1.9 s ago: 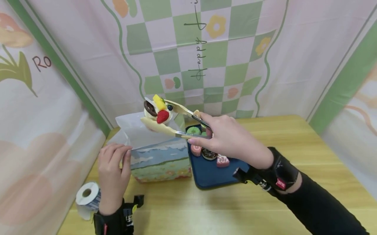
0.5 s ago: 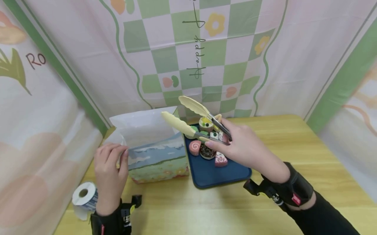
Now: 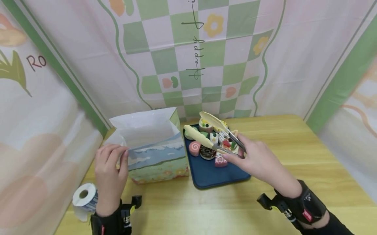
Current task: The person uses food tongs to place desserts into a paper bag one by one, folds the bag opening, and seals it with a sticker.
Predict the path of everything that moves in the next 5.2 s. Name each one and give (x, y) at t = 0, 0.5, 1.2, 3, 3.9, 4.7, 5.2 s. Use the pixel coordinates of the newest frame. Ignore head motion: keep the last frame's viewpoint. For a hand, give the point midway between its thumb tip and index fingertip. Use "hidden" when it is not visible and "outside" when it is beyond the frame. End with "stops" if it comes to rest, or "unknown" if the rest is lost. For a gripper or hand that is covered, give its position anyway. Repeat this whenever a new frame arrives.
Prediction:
yellow food tongs: (220, 138) (227, 150) (232, 165) (232, 174) (234, 177) (235, 175) (234, 167)
pink cake slice: (221, 160) (221, 160) (221, 160) (221, 160) (221, 160) (220, 156) (218, 149)
right hand: (235, 151) (242, 160) (246, 170) (248, 182) (247, 183) (249, 182) (249, 176)

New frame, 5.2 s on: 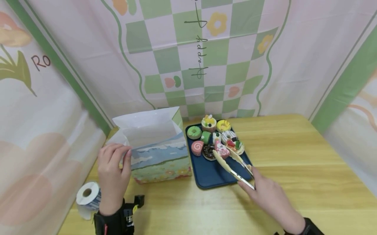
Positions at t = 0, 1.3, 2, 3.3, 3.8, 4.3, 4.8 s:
yellow food tongs: (237, 167) (232, 140) (217, 125) (180, 131) (190, 124) (213, 126) (222, 137)
pink cake slice: (221, 149) (214, 120) (196, 104) (155, 115) hidden hidden hidden
right hand: (253, 177) (248, 151) (234, 139) (198, 140) (207, 135) (228, 140) (238, 151)

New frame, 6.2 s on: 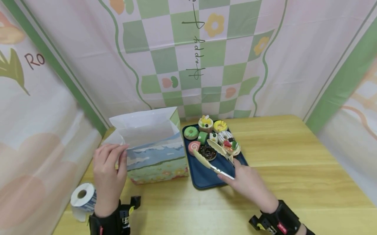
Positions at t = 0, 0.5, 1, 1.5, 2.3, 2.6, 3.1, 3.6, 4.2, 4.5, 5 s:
yellow food tongs: (218, 161) (219, 163) (217, 163) (217, 164) (219, 166) (220, 168) (220, 167) (220, 164) (221, 153) (220, 148) (222, 139)
chocolate sprinkle donut: (207, 153) (207, 153) (207, 153) (207, 153) (207, 153) (207, 153) (208, 152) (208, 148) (206, 136) (205, 130) (205, 119)
right hand: (233, 167) (234, 168) (232, 170) (232, 171) (234, 173) (235, 174) (235, 174) (235, 172) (236, 162) (236, 156) (237, 148)

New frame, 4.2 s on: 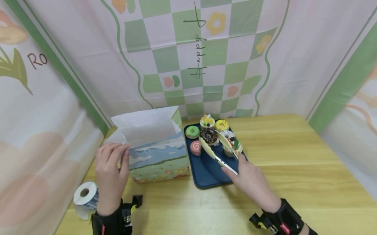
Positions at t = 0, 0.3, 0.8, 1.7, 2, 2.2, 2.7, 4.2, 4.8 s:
yellow food tongs: (223, 152) (222, 147) (224, 138) (212, 124) (202, 125) (193, 126) (180, 129) (214, 132) (215, 145)
chocolate sprinkle donut: (208, 136) (207, 129) (207, 118) (189, 103) (177, 104) (168, 105) (152, 110) hidden hidden
right hand: (238, 162) (237, 155) (239, 148) (228, 139) (219, 140) (211, 139) (197, 138) (229, 145) (229, 154)

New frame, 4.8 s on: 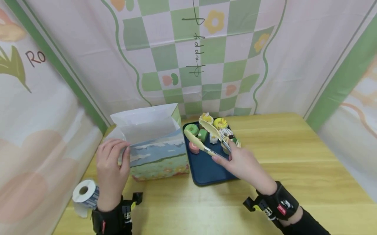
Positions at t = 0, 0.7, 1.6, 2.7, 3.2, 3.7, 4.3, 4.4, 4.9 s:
yellow food tongs: (213, 143) (208, 151) (209, 155) (208, 157) (209, 156) (211, 147) (214, 134) (214, 131) (215, 124)
pink swirl roll cake: (194, 148) (194, 148) (194, 148) (194, 148) (194, 143) (196, 134) (197, 119) (196, 116) (194, 107)
right hand: (227, 151) (223, 155) (223, 160) (221, 161) (222, 160) (225, 153) (228, 145) (229, 142) (228, 136)

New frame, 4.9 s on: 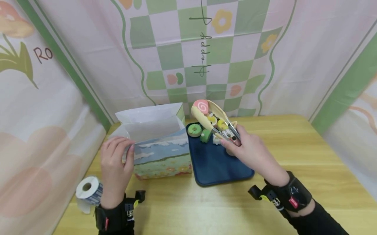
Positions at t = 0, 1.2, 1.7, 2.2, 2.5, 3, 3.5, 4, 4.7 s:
yellow food tongs: (220, 125) (193, 122) (181, 128) (180, 130) (197, 128) (218, 131) (228, 138) (234, 141) (242, 148)
pink swirl roll cake: (200, 107) (166, 100) (152, 108) hidden hidden hidden hidden hidden hidden
right hand: (233, 138) (210, 138) (198, 142) (197, 140) (211, 139) (233, 143) (242, 153) (248, 154) (257, 154)

